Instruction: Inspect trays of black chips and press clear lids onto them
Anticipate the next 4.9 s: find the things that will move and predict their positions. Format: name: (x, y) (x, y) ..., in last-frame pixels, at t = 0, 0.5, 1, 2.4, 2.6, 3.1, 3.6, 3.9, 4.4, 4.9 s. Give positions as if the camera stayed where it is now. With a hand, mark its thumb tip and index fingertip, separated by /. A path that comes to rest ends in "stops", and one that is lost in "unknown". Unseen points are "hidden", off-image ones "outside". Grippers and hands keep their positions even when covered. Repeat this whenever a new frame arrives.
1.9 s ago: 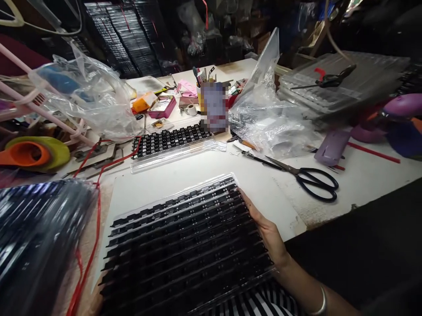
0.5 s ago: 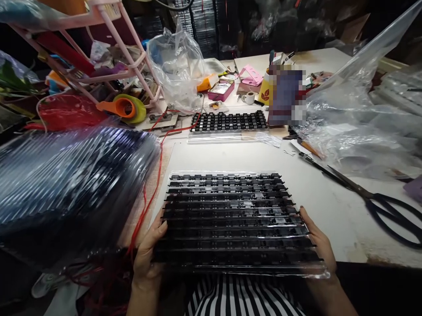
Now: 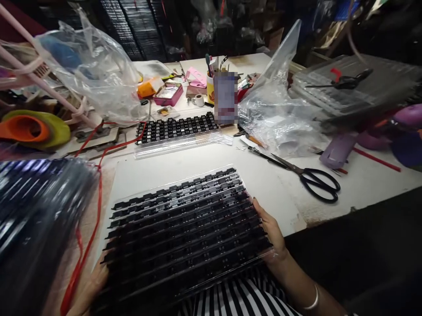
clear tray of black chips: (185, 239) (186, 238) (185, 238) (193, 231) (198, 230) (196, 220) (195, 222) (194, 221) (194, 224) (194, 220)
right hand: (249, 198)/(233, 197) (252, 199)/(242, 186) (249, 200)/(241, 198) (252, 205)/(248, 202) (260, 204)/(254, 200) (260, 202)/(252, 198) (263, 200)/(253, 194) (264, 199)/(254, 192) (265, 199)/(256, 192) (269, 199)/(252, 194)

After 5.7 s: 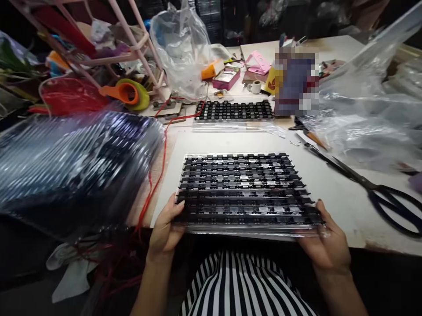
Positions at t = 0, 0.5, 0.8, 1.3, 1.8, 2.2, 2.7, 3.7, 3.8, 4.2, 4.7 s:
clear tray of black chips: (243, 190) (243, 188) (239, 182) (235, 179) (231, 179) (234, 180) (238, 179) (240, 177) (240, 178) (239, 178) (237, 178)
left hand: (185, 200)/(186, 185) (170, 202)/(172, 185) (180, 201)/(180, 182) (179, 199)/(176, 182) (177, 195)/(175, 181) (177, 193)/(175, 180) (172, 200)/(173, 186) (174, 204)/(180, 193) (172, 202)/(183, 196) (170, 201)/(183, 200) (169, 201)/(182, 194)
right hand: (314, 201)/(302, 192) (323, 205)/(306, 194) (311, 199)/(301, 187) (309, 195)/(298, 188) (313, 192)/(297, 185) (313, 194)/(299, 188) (320, 202)/(307, 189) (322, 201)/(315, 204) (321, 203)/(310, 206) (317, 205)/(308, 208) (318, 205)/(306, 207)

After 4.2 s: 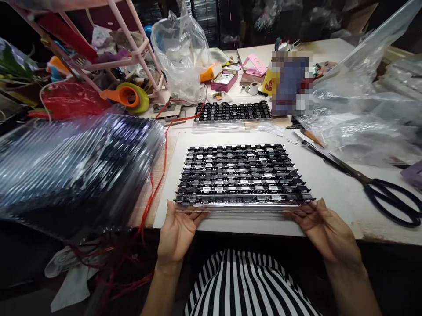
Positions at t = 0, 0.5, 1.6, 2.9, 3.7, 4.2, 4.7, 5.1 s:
clear tray of black chips: (240, 176) (238, 175) (237, 176) (237, 177) (240, 178) (224, 197) (226, 206) (234, 204)
left hand: (173, 200)/(186, 198) (172, 200)/(185, 192) (170, 195)/(178, 183) (164, 197)/(179, 180) (170, 200)/(186, 193) (158, 207)/(165, 191) (185, 221)/(178, 199) (232, 169)/(233, 151)
right hand: (316, 199)/(308, 202) (318, 198)/(306, 201) (323, 197)/(302, 198) (332, 199)/(308, 202) (327, 199)/(307, 203) (259, 267)/(253, 282) (284, 192)/(273, 184) (214, 303)/(200, 246)

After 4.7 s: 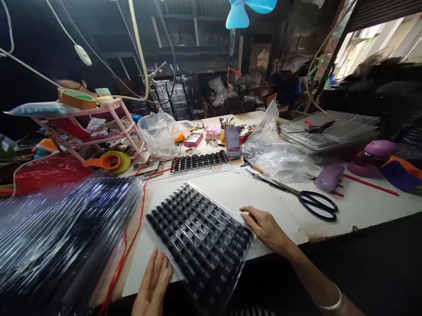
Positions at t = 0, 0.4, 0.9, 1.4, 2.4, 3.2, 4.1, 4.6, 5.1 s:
clear tray of black chips: (200, 241) (204, 236) (210, 236) (213, 221) (209, 217) (209, 219) hidden hidden hidden
clear ribbed plastic lid: hidden hidden hidden hidden hidden hidden (49, 243) (42, 244) (93, 228)
left hand: (161, 269)/(155, 249) (202, 206)/(201, 191) (134, 243)/(136, 234) (161, 221)/(160, 212) (146, 220)/(148, 210) (150, 218)/(151, 210) (124, 261)/(125, 247) (114, 260)/(108, 245) (112, 244)/(115, 232)
right hand: (241, 215)/(236, 211) outside/(175, 290) (272, 223)/(265, 214) (252, 204)/(250, 194) (270, 195)/(259, 191) (266, 197)/(255, 193) unknown

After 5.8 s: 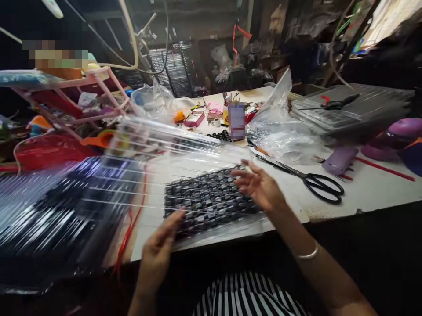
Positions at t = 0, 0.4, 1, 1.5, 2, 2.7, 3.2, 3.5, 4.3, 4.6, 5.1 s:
clear tray of black chips: (211, 200) (211, 200) (212, 202) (221, 235) (201, 206) (215, 207) stops
clear ribbed plastic lid: (168, 180) (212, 198) (211, 200) (221, 232) (201, 204) (215, 205) (215, 201) (201, 187) (71, 206) (80, 204) (77, 206)
left hand: (180, 230)/(181, 216) (147, 221)/(148, 211) (180, 205)/(172, 195) (151, 256)/(167, 232) unknown
right hand: (247, 166)/(240, 165) (244, 169)/(243, 166) (252, 181)/(243, 171) (284, 215)/(259, 195) (282, 197)/(271, 190) (261, 195)/(260, 185) (259, 187)/(257, 175) (264, 166)/(255, 154) (219, 177)/(217, 181) (215, 181)/(216, 183) (208, 191)/(210, 192)

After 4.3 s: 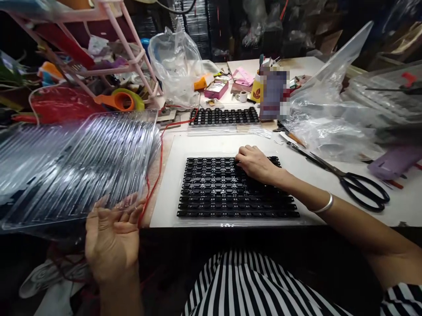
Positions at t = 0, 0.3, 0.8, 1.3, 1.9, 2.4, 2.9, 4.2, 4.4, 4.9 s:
clear tray of black chips: (235, 188) (235, 188) (235, 188) (235, 188) (235, 188) (235, 188) (235, 188) (231, 188) (232, 188) (244, 223)
clear ribbed plastic lid: (89, 167) (98, 165) (96, 167) (95, 167) (119, 158) (153, 137) (184, 119) (232, 184) (233, 185) (245, 221)
left hand: (107, 204)/(109, 198) (106, 206)/(109, 197) (107, 208)/(111, 197) (102, 210)/(111, 198) (145, 194)/(128, 181) unknown
right hand: (242, 160)/(239, 163) (237, 163)/(237, 165) (228, 172)/(230, 173) (219, 173)/(220, 172) (315, 178)/(307, 177) (311, 182)/(302, 182) (324, 176)/(313, 171) (251, 197)/(249, 172) (271, 190)/(264, 174) (318, 224)/(305, 207)

